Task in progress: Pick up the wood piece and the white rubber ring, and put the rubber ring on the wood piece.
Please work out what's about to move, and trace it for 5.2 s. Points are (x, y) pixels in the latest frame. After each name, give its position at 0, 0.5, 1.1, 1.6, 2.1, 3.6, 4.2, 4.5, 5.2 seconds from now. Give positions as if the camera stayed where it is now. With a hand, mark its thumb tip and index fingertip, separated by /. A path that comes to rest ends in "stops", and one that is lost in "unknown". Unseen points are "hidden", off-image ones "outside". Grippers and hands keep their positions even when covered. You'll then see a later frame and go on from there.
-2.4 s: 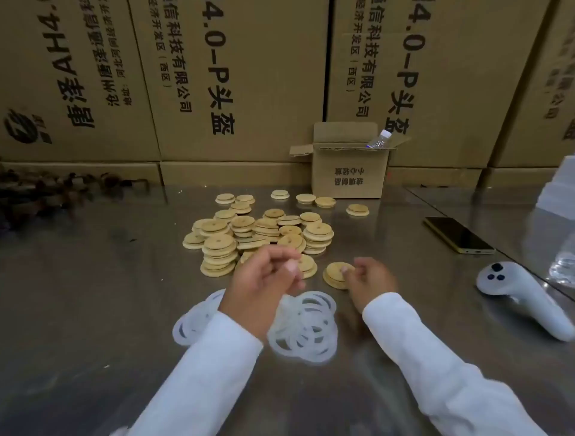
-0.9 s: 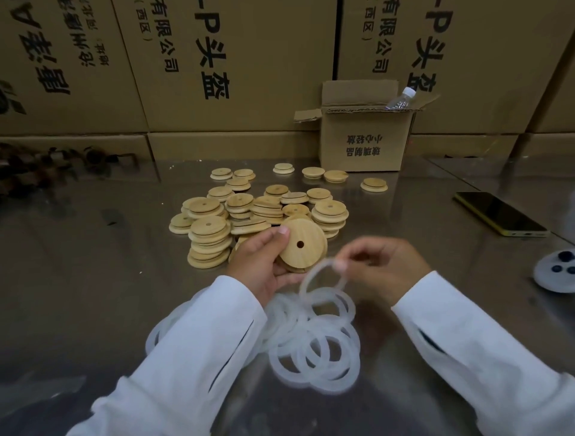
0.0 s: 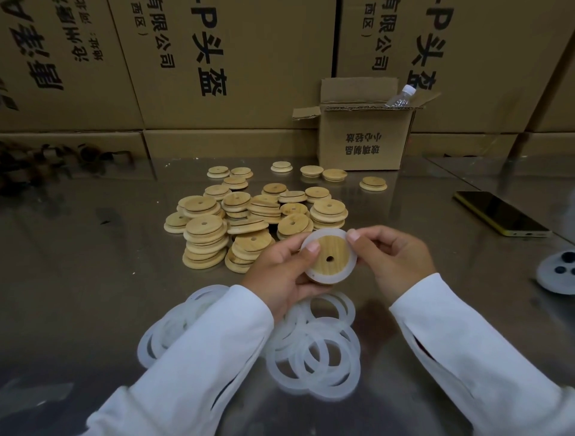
round wooden lid with hole: (329, 256) (326, 248) (315, 230) (321, 253) (319, 244) (319, 260) (312, 247) (317, 262) (305, 253)
white rubber ring: (329, 256) (326, 248) (315, 230) (321, 252) (318, 244) (319, 260) (312, 248) (318, 263) (307, 253)
left hand: (317, 245)/(333, 234) (310, 234)/(329, 227) (303, 224)/(317, 212) (324, 242)/(327, 238) (317, 236)/(320, 231) (320, 242)/(325, 234) (311, 234)/(312, 222) (322, 244)/(327, 238) (307, 234)/(312, 228)
right hand: (345, 231)/(343, 235) (347, 226)/(348, 232) (342, 225)/(346, 223) (342, 231)/(343, 235) (340, 227)/(340, 227) (335, 235)/(336, 240) (333, 232)/(333, 235) (334, 236)/(333, 241) (328, 240)/(325, 230)

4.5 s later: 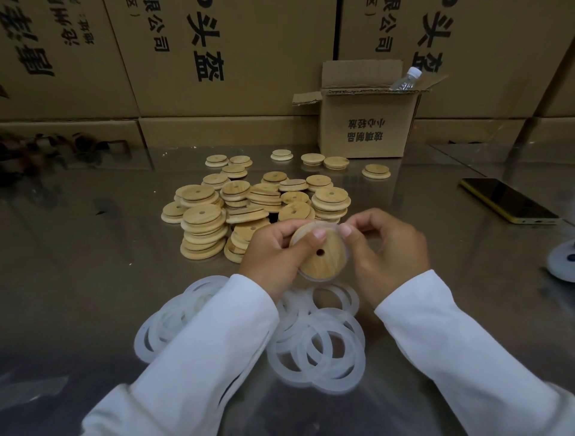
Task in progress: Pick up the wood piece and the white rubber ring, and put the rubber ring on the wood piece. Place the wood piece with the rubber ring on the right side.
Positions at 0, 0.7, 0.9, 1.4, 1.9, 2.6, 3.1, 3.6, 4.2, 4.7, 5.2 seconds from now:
round wooden lid with hole: (320, 251) (310, 241) (312, 244) (315, 244) (310, 241) (416, 217) (411, 209) stops
white rubber ring: (321, 252) (310, 242) (311, 244) (315, 244) (310, 241) (415, 219) (410, 215) stops
round wooden lid with hole: hidden hidden hidden hidden hidden (311, 243) (301, 241) (325, 240) (290, 226) (291, 226) (293, 222)
white rubber ring: (329, 303) (329, 303) (329, 303) (329, 303) (329, 303) (329, 303) (329, 303) (329, 303) (329, 303) (328, 300) (329, 235)
left hand: (324, 233)/(330, 227) (309, 222)/(314, 216) (315, 222)/(317, 216) (314, 225)/(317, 216) (308, 223)/(312, 214) (300, 215)/(301, 204) (277, 209)/(283, 202) (281, 211)/(286, 202) (285, 211)/(291, 206) stops
right hand: (338, 224)/(337, 229) (332, 228)/(328, 218) (332, 233)/(330, 220) (336, 234)/(342, 227) (331, 226)/(336, 215) (430, 212)/(438, 219) (304, 235)/(315, 230) (306, 256)/(333, 225) (320, 272)/(316, 257) (319, 280)/(310, 270) (345, 226)/(345, 224)

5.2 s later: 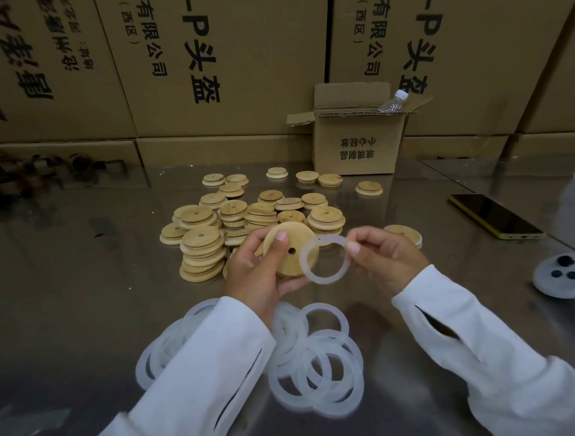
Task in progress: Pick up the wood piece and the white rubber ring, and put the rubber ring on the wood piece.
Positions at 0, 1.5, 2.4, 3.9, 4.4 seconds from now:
round wooden lid with hole: (291, 249) (312, 253) (311, 263) (308, 252) (309, 252)
white rubber ring: (325, 259) (314, 253) (311, 262) (312, 253) (312, 252)
left hand: (286, 232)/(290, 227) (302, 240)/(315, 232) (304, 248)/(310, 246) (308, 245)/(313, 236) (312, 247)/(311, 239)
right hand: (340, 249)/(340, 247) (331, 237)/(332, 237) (326, 246)/(327, 248) (332, 233)/(332, 235) (329, 238)/(332, 240)

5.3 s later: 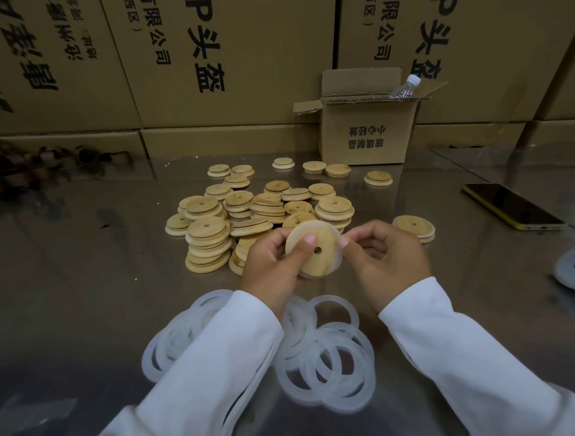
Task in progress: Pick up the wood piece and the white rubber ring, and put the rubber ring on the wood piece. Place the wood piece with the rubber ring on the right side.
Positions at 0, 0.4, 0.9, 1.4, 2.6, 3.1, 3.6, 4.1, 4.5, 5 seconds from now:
round wooden lid with hole: (315, 249) (318, 247) (313, 244) (313, 239) (308, 239) (308, 238) (320, 245) (429, 218) (419, 220) (419, 220)
white rubber ring: (316, 249) (319, 247) (315, 244) (314, 239) (311, 240) (310, 240) (320, 247) (429, 220) (419, 221) (419, 221)
left hand: (315, 237)/(317, 235) (314, 235)/(322, 228) (313, 233)/(316, 226) (312, 231)/(312, 220) (300, 228)/(307, 219) (301, 227)/(306, 219) (313, 236)/(319, 226) (307, 233)/(310, 221) (298, 227)/(302, 220) (297, 232)/(305, 223)
right hand: (334, 235)/(337, 240) (344, 231)/(344, 234) (335, 231)/(337, 230) (337, 236)/(342, 230) (343, 226)/(349, 220) (333, 234)/(332, 239) (332, 240)/(329, 237) (428, 216)/(433, 222) (435, 206)/(456, 197) (330, 201)/(348, 213)

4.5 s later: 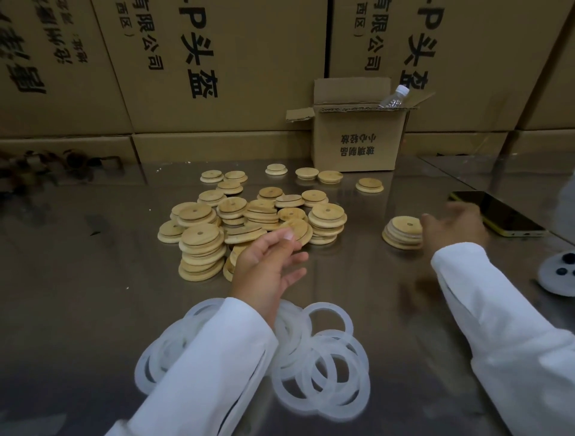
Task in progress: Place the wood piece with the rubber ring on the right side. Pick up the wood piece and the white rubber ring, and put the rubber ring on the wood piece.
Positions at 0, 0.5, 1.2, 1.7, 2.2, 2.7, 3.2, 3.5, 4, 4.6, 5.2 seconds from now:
round wooden lid with hole: (327, 213) (325, 212) (295, 253) (290, 242) (319, 260) (323, 257) (325, 253) (322, 249) (328, 264) (323, 258) (320, 271)
white rubber ring: (326, 322) (326, 322) (326, 322) (334, 301) (325, 257) (321, 256) (321, 251) (319, 248) (324, 262) (322, 258) (318, 271)
left hand: (292, 235)/(296, 227) (292, 240)/(300, 231) (300, 237)/(305, 236) (284, 227)/(293, 222) (320, 245)/(329, 240) (311, 244)/(325, 239) (312, 241)/(325, 232) (308, 239)/(321, 229) (320, 255)/(325, 241) (311, 245)/(316, 236) (319, 252)/(323, 244)
right hand: (425, 214)/(444, 205) (323, 208)/(341, 220) (306, 282)/(314, 250) (328, 275)/(332, 278) (338, 236)/(341, 236) (335, 236)/(338, 235) (339, 230)/(340, 232) (340, 230)/(340, 231) (338, 237)/(340, 241) (336, 234)/(340, 237) (328, 246)/(332, 251)

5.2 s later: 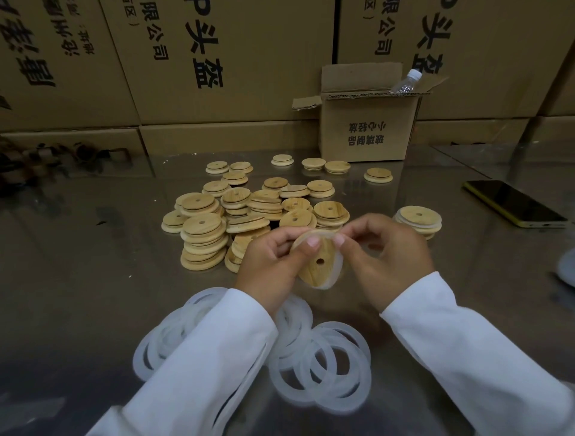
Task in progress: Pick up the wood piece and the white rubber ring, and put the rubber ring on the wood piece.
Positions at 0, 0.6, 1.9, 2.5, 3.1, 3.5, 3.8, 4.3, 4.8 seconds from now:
round wooden lid with hole: (318, 259) (314, 248) (323, 259) (321, 250) (323, 244) (316, 242) (315, 243) (319, 245) (321, 246)
white rubber ring: (319, 260) (315, 247) (324, 259) (323, 250) (325, 245) (319, 243) (318, 244) (321, 246) (323, 247)
left hand: (320, 240)/(325, 233) (322, 230)/(314, 221) (316, 244)/(321, 231) (312, 234)/(322, 222) (308, 232)/(316, 220) (302, 227)/(308, 216) (304, 230)/(309, 218) (305, 230)/(311, 221) (309, 229)/(315, 221)
right hand: (330, 235)/(334, 240) (328, 233)/(333, 232) (333, 236)/(336, 239) (340, 229)/(342, 235) (347, 224)/(353, 234) (340, 232)/(341, 233) (341, 236)/(341, 236) (342, 235)/(341, 235) (343, 231)/(344, 236)

